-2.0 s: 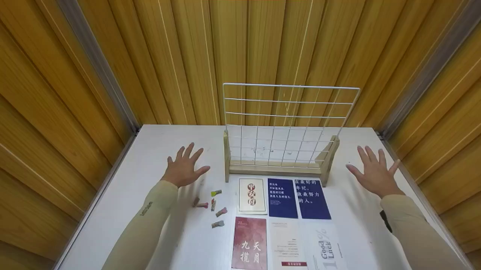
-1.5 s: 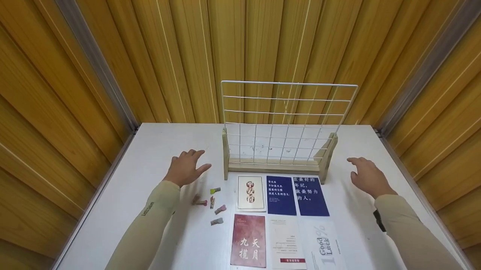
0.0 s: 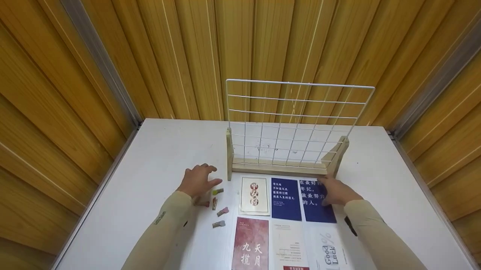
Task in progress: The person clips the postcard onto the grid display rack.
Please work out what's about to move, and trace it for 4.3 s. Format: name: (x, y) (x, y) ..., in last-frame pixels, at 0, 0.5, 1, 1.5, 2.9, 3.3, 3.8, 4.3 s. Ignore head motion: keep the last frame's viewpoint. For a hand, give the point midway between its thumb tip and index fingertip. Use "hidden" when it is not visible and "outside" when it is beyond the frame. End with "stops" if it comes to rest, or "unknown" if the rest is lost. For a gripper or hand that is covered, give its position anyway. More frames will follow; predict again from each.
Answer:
navy postcard with large white characters: (317, 200) (317, 200) (317, 200) (318, 200) (321, 198) (323, 194) (323, 191) (325, 184)
left hand: (223, 178) (223, 188) (221, 192) (222, 195) (220, 189) stops
right hand: (323, 194) (323, 195) (322, 195) (322, 193) (333, 184) (339, 183) (342, 182) (345, 178)

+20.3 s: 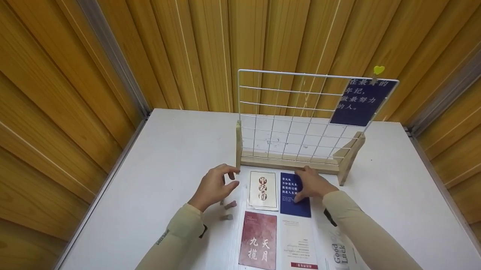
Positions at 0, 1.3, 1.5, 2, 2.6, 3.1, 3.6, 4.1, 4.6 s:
navy postcard with small white text: (295, 194) (295, 194) (295, 194) (295, 194) (295, 193) (296, 191) (298, 187) (298, 182) (299, 181)
left hand: (244, 181) (241, 201) (241, 203) (239, 205) (239, 206) (240, 206) (243, 203) stops
right hand: (299, 189) (300, 186) (300, 185) (300, 183) (300, 182) (304, 177) (308, 171) stops

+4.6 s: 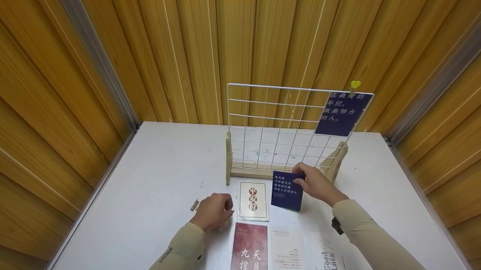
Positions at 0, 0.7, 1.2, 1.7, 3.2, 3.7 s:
navy postcard with small white text: (288, 191) (288, 172) (290, 162) (291, 153) (294, 125) (297, 118)
wooden clip with pink heart: hidden hidden (233, 202) (236, 199) (247, 182) (248, 180)
left hand: (236, 213) (237, 213) (237, 207) (241, 203) (253, 186) (255, 183)
right hand: (298, 180) (301, 164) (302, 155) (304, 147) (312, 119) (315, 109)

